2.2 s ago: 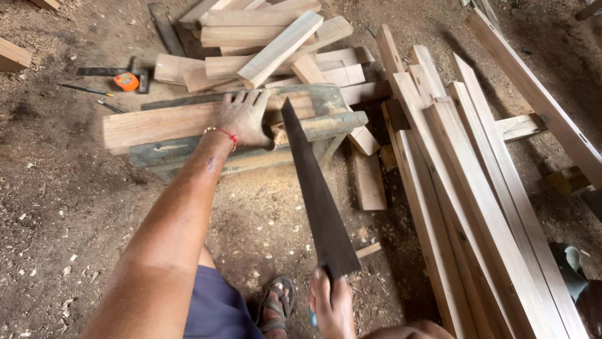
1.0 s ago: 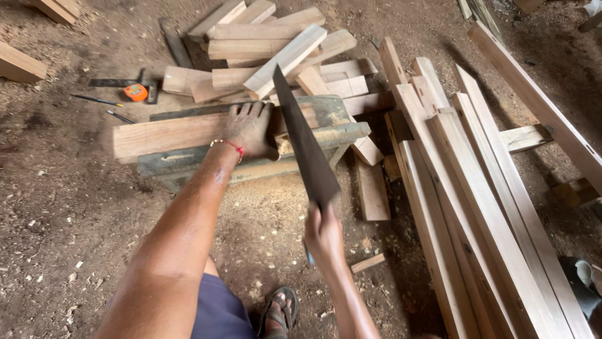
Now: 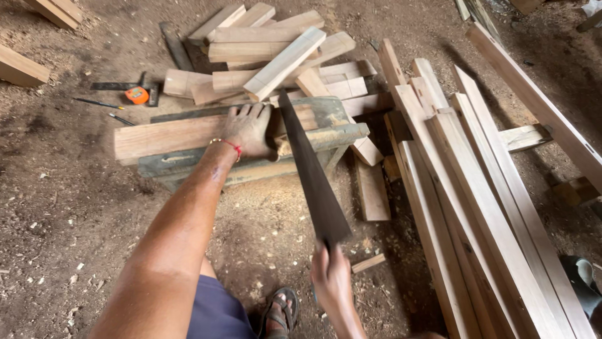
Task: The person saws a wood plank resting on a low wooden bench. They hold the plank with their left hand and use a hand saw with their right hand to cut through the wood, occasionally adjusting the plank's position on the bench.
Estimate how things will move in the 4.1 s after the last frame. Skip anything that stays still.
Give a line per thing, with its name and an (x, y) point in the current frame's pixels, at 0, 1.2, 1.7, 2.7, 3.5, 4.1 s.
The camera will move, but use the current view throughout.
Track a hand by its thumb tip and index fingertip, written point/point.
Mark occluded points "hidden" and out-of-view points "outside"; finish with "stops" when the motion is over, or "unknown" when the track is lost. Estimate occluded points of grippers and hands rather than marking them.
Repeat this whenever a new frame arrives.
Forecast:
hand saw with blue handle: (316, 188) (303, 148) (321, 206) (346, 233) (336, 229) (336, 230)
wood plank with pencil marks: (212, 131) (211, 130) (211, 128) (224, 127) (228, 131) (231, 139)
left hand: (276, 158)/(265, 108) (276, 160)/(264, 105) (276, 158)/(266, 104) (283, 132)/(273, 99) (286, 130)/(284, 117) (300, 122)/(294, 125)
right hand: (321, 245)/(312, 252) (311, 201)/(309, 198) (327, 263)/(316, 273) (346, 288)/(339, 291) (337, 278)/(332, 271) (337, 280)/(333, 271)

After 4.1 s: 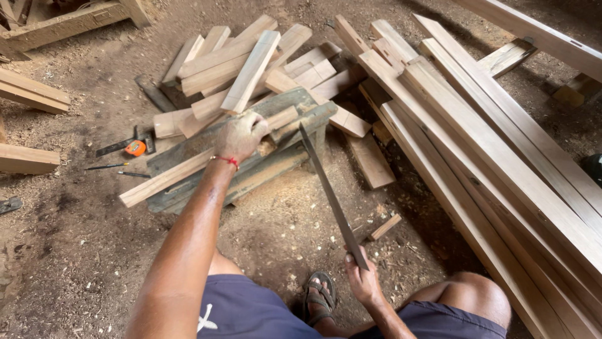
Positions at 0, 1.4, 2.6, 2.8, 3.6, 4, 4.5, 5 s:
hand saw with blue handle: (336, 209) (313, 199) (292, 175) (271, 146) (287, 163) (305, 182) (313, 203) (294, 171)
wood plank with pencil marks: (209, 157) (191, 158) (192, 161) (195, 161) (194, 157) stops
left hand: (263, 122)/(261, 127) (258, 167)/(227, 116) (257, 170)/(230, 127) (256, 170)/(229, 126) (257, 165)/(230, 122) stops
right hand: (350, 254)/(346, 248) (339, 247)/(331, 255) (311, 214)/(309, 217) (289, 185)/(288, 185) (308, 210)/(309, 206) (322, 226)/(320, 234) (336, 255)/(333, 262) (316, 217)/(310, 221)

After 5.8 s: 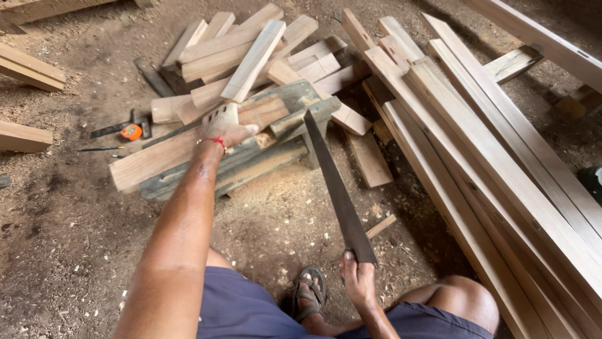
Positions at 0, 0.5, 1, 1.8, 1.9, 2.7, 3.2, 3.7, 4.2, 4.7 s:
hand saw with blue handle: (340, 202) (341, 202) (339, 200) (337, 200) (325, 195) (310, 195) (305, 186) (278, 148) (292, 168) (309, 203)
left hand: (257, 133)/(237, 111) (261, 131)/(251, 103) (260, 129)/(250, 113) (253, 119)/(234, 113) (261, 139)/(236, 112) (260, 157)/(230, 110) (258, 160)/(232, 112) stops
right hand: (350, 252)/(344, 261) (348, 249)/(344, 257) (347, 247)/(342, 251) (348, 252)/(341, 264) (342, 247)/(335, 261) (327, 244)/(323, 258) (318, 236)/(316, 251) (293, 189)/(292, 197) (307, 211)/(306, 219) (327, 254)/(322, 265)

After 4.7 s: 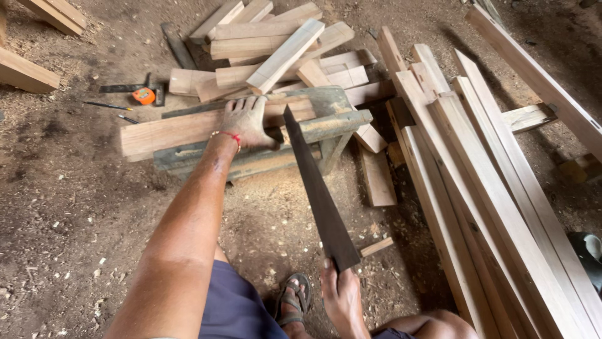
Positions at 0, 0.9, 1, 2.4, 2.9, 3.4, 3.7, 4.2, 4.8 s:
hand saw with blue handle: (323, 207) (353, 208) (353, 208) (359, 209) (379, 223) (370, 205) (372, 207) (351, 196) (327, 172)
wood plank with pencil marks: (216, 125) (212, 128) (216, 128) (242, 134) (219, 127) (226, 126) (230, 127) (218, 133) (211, 136)
left hand: (278, 153)/(263, 99) (264, 130)/(256, 106) (257, 132)/(247, 116) (273, 159)/(261, 124) (265, 131)/(260, 105) (295, 153)/(283, 104) (293, 160)/(287, 105) (285, 161)/(279, 103) (283, 161)/(273, 102)
right hand: (332, 262)/(324, 272) (356, 260)/(346, 270) (357, 261)/(347, 272) (361, 254)/(350, 262) (373, 276)/(363, 274) (352, 269)/(363, 251) (351, 263)/(347, 256) (355, 261)/(341, 257) (340, 229)/(324, 231)

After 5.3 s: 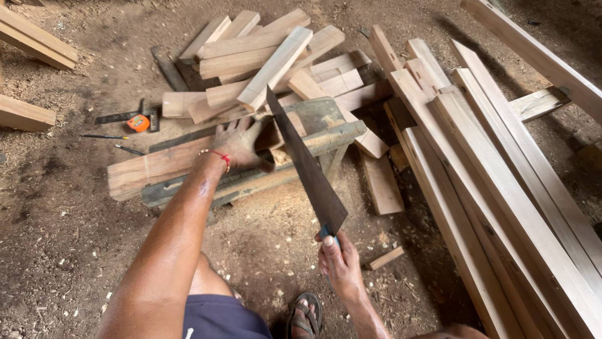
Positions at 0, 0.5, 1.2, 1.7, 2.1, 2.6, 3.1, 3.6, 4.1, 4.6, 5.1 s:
hand saw with blue handle: (311, 177) (302, 161) (312, 186) (291, 147) (315, 191) (293, 140) (305, 162) (330, 201) (322, 194) (295, 142) (328, 209)
right hand: (327, 241)/(317, 241) (316, 224)/(309, 227) (325, 244)/(316, 248) (303, 199)/(299, 204) (331, 254)/(327, 258) (305, 185)/(306, 181) (318, 215)/(320, 207) (346, 261)/(341, 265) (332, 253)/(328, 246) (304, 188)/(305, 181) (337, 266)/(333, 264)

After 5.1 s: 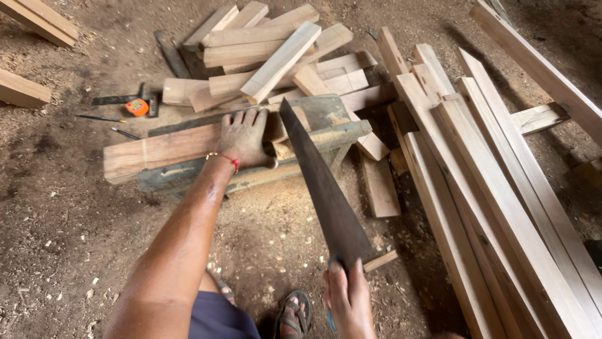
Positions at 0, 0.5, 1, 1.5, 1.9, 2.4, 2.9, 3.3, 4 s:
hand saw with blue handle: (329, 205) (326, 195) (305, 139) (310, 153) (334, 219) (311, 154) (337, 225) (308, 151) (318, 180)
right hand: (334, 263)/(330, 260) (331, 257)/(327, 255) (310, 189)/(309, 184) (314, 205)/(317, 195) (338, 276)/(329, 280) (315, 208)/(315, 201) (341, 292)/(336, 285) (312, 207)/(312, 204) (321, 240)/(319, 234)

